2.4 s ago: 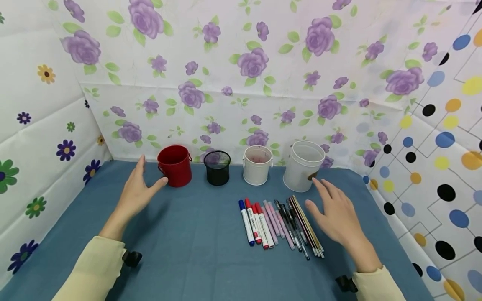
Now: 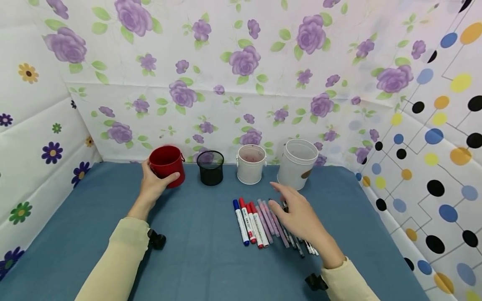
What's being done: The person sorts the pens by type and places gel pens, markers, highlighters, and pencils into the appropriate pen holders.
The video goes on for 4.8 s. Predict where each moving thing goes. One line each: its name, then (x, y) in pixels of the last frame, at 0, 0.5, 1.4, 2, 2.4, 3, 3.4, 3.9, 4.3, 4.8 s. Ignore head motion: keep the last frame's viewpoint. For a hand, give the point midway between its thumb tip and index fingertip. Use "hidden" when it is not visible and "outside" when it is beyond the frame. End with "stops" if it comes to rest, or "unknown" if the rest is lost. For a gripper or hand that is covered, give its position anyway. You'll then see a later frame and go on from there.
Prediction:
white marker with blue cap: (241, 222) (241, 222) (241, 222) (241, 222) (241, 222) (240, 219) (237, 219) (228, 222) (223, 211) (217, 190)
right hand: (265, 191) (256, 192) (247, 194) (239, 203) (234, 209) (234, 211) (234, 214) (227, 221) (222, 210) (215, 189)

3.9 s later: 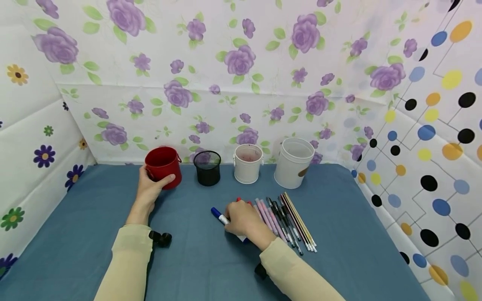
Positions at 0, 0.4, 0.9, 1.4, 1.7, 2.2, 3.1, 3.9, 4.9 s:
white marker with blue cap: (226, 222) (221, 211) (215, 191) (203, 169) (192, 157) (178, 143) (170, 148) (170, 151) (172, 155)
right hand: (225, 221) (219, 210) (212, 189) (201, 169) (191, 157) (177, 143) (170, 147) (171, 151) (173, 153)

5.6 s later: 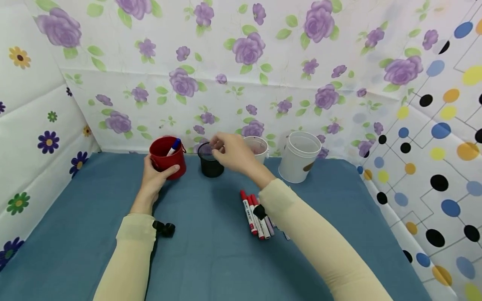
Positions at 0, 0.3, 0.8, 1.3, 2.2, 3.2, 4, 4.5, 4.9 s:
white marker with red cap: (249, 212) (249, 212) (249, 212) (249, 212) (249, 214) (244, 213) (236, 207) (226, 193) (223, 183)
right hand: (210, 149) (224, 158) (239, 179) (243, 195) (243, 205) (239, 208) (230, 202) (221, 188) (219, 179)

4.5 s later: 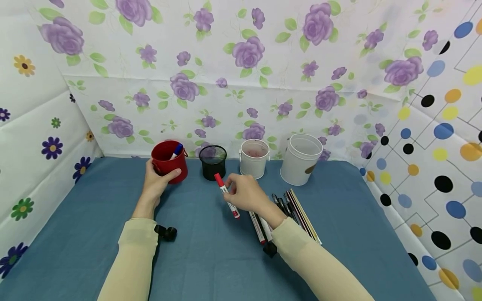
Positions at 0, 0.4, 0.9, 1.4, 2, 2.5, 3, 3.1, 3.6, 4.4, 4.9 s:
white marker with red cap: (227, 196) (224, 186) (215, 169) (195, 147) (186, 136) (180, 137) (177, 142) (177, 143) (176, 148) (175, 150) (175, 155)
right hand: (223, 191) (220, 182) (212, 167) (194, 145) (186, 134) (181, 134) (178, 137) (177, 138) (177, 145) (175, 149) (181, 151)

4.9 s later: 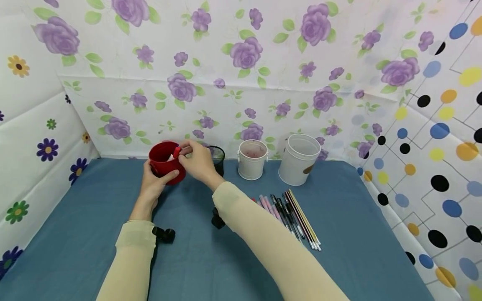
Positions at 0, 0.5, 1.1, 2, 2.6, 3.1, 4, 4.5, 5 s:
white marker with red cap: (258, 229) (258, 229) (258, 229) (258, 229) (255, 224) (248, 224) (238, 211) (225, 190) (216, 170)
right hand: (179, 152) (205, 165) (234, 184) (250, 213) (246, 217) (241, 218) (233, 209) (221, 188) (214, 170)

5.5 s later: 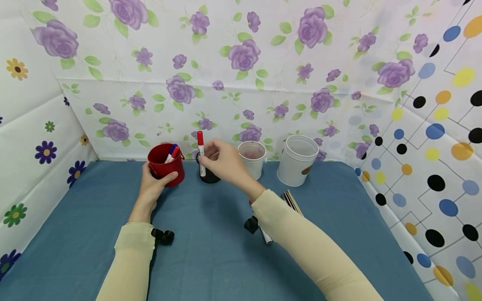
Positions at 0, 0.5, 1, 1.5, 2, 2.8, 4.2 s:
white marker with red cap: (201, 154) (186, 143) (177, 138) (176, 140) (175, 145) (156, 159) (156, 159)
right hand: (200, 156) (186, 145) (177, 139) (176, 141) (175, 145) (175, 151) (243, 185)

